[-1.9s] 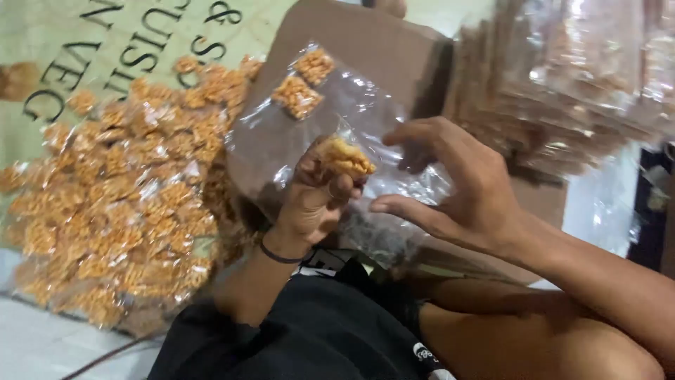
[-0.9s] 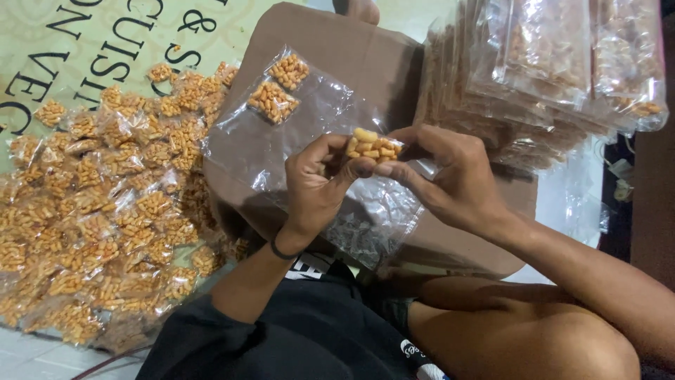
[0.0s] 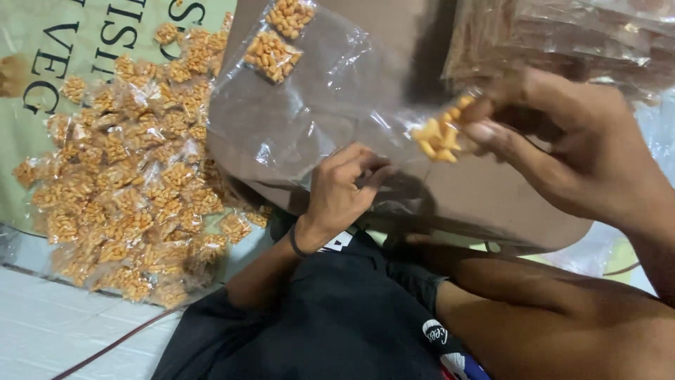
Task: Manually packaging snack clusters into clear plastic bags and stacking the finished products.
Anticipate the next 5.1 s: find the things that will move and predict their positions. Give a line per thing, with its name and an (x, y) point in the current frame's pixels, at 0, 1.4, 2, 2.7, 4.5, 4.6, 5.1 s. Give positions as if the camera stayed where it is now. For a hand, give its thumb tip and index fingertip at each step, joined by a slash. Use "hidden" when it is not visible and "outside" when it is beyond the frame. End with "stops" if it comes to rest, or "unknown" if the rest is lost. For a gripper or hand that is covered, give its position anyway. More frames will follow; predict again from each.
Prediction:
large clear plastic bag: (322, 100) (334, 113) (313, 103) (305, 104) (329, 106) stops
small wrapped orange snack cluster: (443, 135) (396, 151) (351, 94) (306, 34) (300, 22) stops
left hand: (392, 171)/(387, 167) (404, 149)/(394, 151) (393, 138)/(380, 133) (386, 137)/(381, 121) (93, 152)/(94, 164) (104, 145)/(96, 140) (144, 97)/(116, 101)
right hand: (481, 136)/(478, 119) (410, 169)/(419, 145) (373, 143)/(361, 114) (305, 108)/(299, 53) (515, 206)/(490, 160) (514, 211)/(485, 166) (493, 223)/(463, 178)

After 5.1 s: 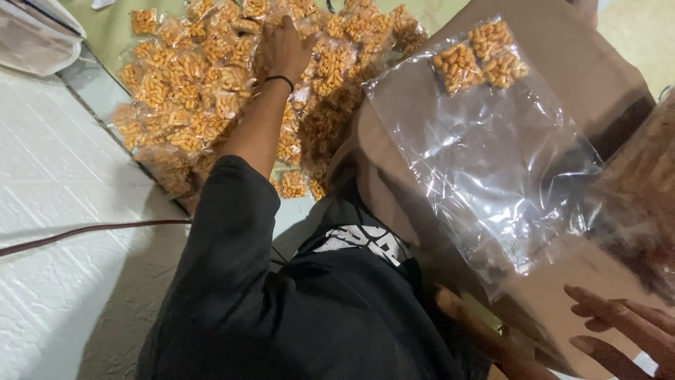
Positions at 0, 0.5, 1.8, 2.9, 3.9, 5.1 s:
small wrapped orange snack cluster: hidden (317, 19) (656, 285) (570, 256) (486, 167) (427, 103)
left hand: (312, 38)/(288, 26) (320, 30)/(316, 24) (552, 308)/(548, 252) (563, 268)/(550, 262) (558, 284)/(542, 275) (550, 290)/(543, 285)
right hand: (579, 344)/(572, 288) (574, 337)/(564, 283) (653, 302)/(674, 283) (577, 275)/(572, 274) (495, 205)/(489, 178) (438, 162)/(431, 113)

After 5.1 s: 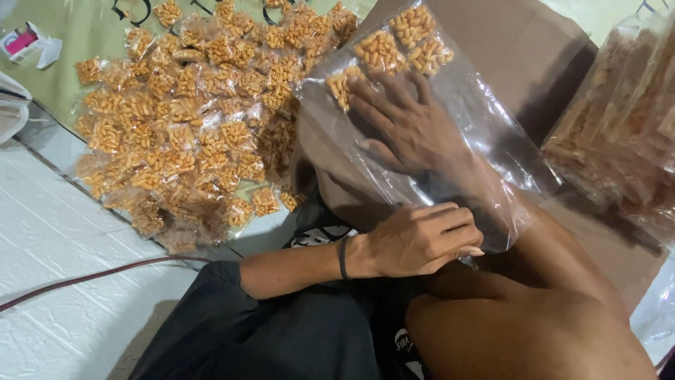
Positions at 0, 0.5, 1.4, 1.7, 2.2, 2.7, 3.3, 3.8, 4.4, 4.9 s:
large clear plastic bag: (422, 132) (437, 135) (432, 134) (434, 139) (428, 126) stops
small wrapped orange snack cluster: (346, 87) hidden hidden hidden (363, 70) stops
small wrapped orange snack cluster: hidden hidden hidden hidden hidden hidden (235, 54) (349, 86) (493, 136) (507, 99)
left hand: (476, 246)/(469, 242) (385, 139)/(371, 74) (388, 136)/(367, 76) (388, 138)/(372, 77) (307, 88)/(299, 58) (254, 82)/(241, 79) (238, 55)/(237, 59) (346, 46)/(340, 41) (509, 148)/(505, 104) (492, 129)/(504, 123)
right hand: (364, 142)/(352, 96) (372, 138)/(359, 86) (384, 128)/(391, 76) (417, 181)/(414, 126) (556, 296)/(534, 256) (557, 299)/(541, 254) (537, 297)/(519, 258) (497, 237)/(490, 226) (523, 150)/(517, 136) (520, 151)/(518, 140)

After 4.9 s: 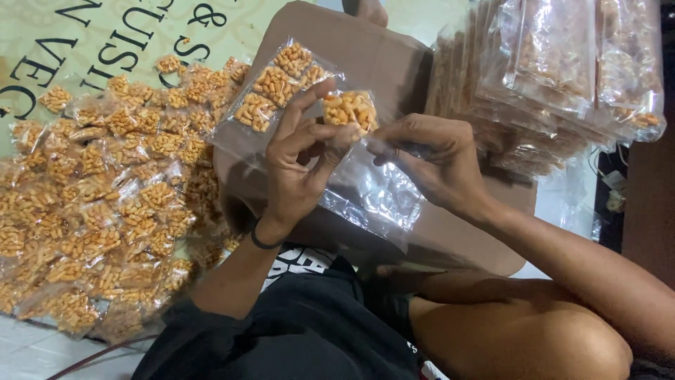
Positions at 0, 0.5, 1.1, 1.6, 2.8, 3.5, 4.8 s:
small wrapped orange snack cluster: (349, 111) (357, 116) (370, 144) (389, 153) (431, 222) (320, 186) (232, 145)
left hand: (346, 137)/(352, 130) (358, 150)/(348, 144) (364, 159)/(365, 131) (378, 172)/(385, 162) (393, 206)/(388, 205) (409, 226)/(403, 225) (405, 244)/(397, 237)
right hand: (376, 149)/(371, 140) (370, 154)/(386, 146) (374, 164)/(374, 136) (408, 151)/(399, 113) (450, 240)/(436, 218) (347, 211)/(326, 184) (265, 161)/(258, 142)

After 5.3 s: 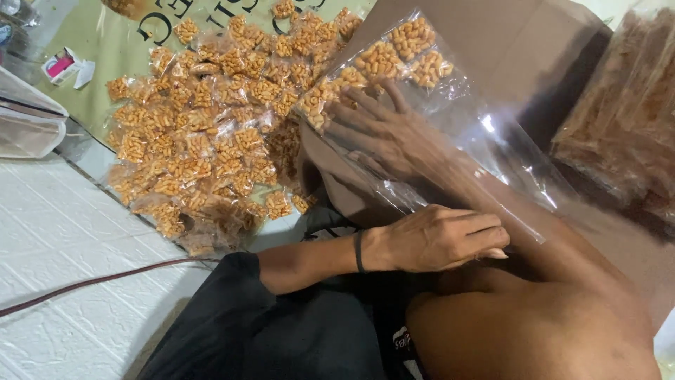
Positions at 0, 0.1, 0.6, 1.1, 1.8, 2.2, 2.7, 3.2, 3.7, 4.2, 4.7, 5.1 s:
large clear plastic bag: (424, 132) (426, 131) (439, 139) (441, 122) (439, 120) (439, 120) (439, 120) (439, 120) (439, 120) (439, 120) (439, 120) (445, 121)
small wrapped orange snack cluster: (319, 103) (318, 103) hidden hidden (350, 100) stops
small wrapped orange snack cluster: hidden hidden hidden (276, 103) (276, 103) (278, 103) (261, 98) (482, 151) (497, 149) (505, 146) (585, 136) (652, 175)
left hand: (499, 255)/(502, 240) (492, 255)/(499, 233) (397, 136)/(395, 75) (405, 113)/(398, 52) (284, 103)/(273, 86) (293, 105)/(280, 93) (276, 100)/(271, 80) (458, 175)/(445, 130) (473, 173)/(469, 145) (494, 181)/(491, 146) (523, 209)/(505, 141) (526, 216)/(515, 193)
right hand: (352, 153)/(327, 125) (352, 151)/(328, 123) (400, 187)/(384, 143) (571, 298)/(552, 251) (552, 312)/(525, 268) (546, 304)/(520, 259) (507, 267)/(491, 230) (473, 184)/(498, 123) (496, 180)/(521, 117) (518, 167)/(529, 123) (570, 155)/(580, 115) (634, 191)/outside

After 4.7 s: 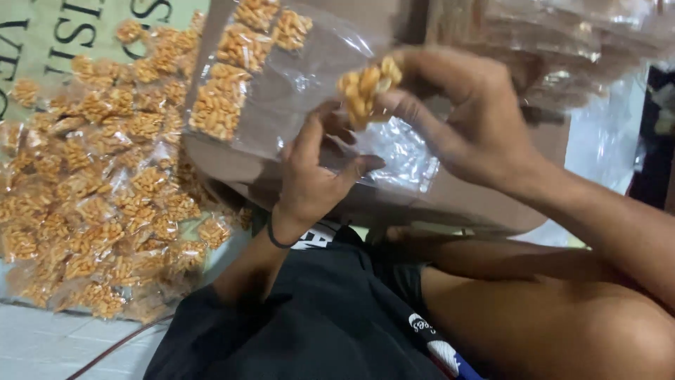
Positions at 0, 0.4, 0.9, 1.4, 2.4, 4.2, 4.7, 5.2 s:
large clear plastic bag: (311, 100) (318, 101) (328, 105) (325, 108) (324, 104) (309, 118) stops
small wrapped orange snack cluster: (368, 89) (437, 103) (459, 156) (404, 147) (300, 83) (292, 75) stops
left hand: (385, 163)/(348, 107) (406, 164)/(390, 148) (387, 160)/(385, 157) (389, 174)/(388, 159) (395, 181)/(391, 175) (76, 46)/(98, 43) unknown
right hand: (387, 105)/(378, 67) (449, 118)/(473, 98) (476, 155)/(479, 150) (421, 154)/(418, 148) (334, 141)/(313, 98) unknown

